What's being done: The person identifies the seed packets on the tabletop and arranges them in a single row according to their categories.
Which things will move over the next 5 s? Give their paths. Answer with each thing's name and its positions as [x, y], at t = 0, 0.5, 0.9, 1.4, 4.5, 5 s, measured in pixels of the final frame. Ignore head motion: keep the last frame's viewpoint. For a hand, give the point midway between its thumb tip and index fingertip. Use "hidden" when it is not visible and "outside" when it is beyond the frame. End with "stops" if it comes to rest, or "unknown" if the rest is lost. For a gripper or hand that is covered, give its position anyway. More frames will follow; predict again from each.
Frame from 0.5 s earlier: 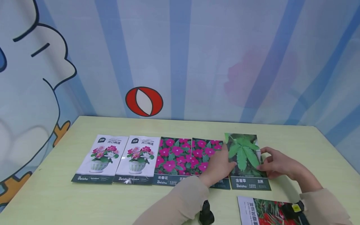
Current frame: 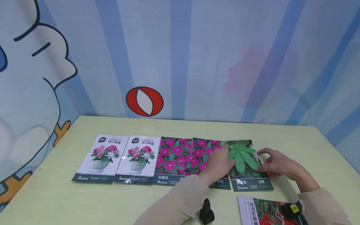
red balsam flower seed packet: [271, 213] [271, 213] [271, 213] [271, 213] [268, 181] [279, 163]
left hand: [227, 148] [234, 157] [228, 172] [224, 192] [247, 171] [251, 157]
right hand: [250, 158] [258, 163] [275, 173] [298, 195] unknown

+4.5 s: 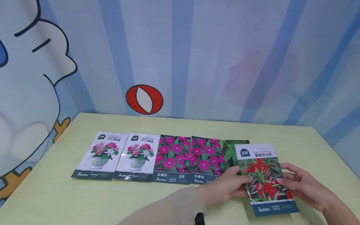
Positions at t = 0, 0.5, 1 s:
red balsam flower seed packet: [265, 179] [276, 162] hidden
left hand: [246, 170] [249, 156] unknown

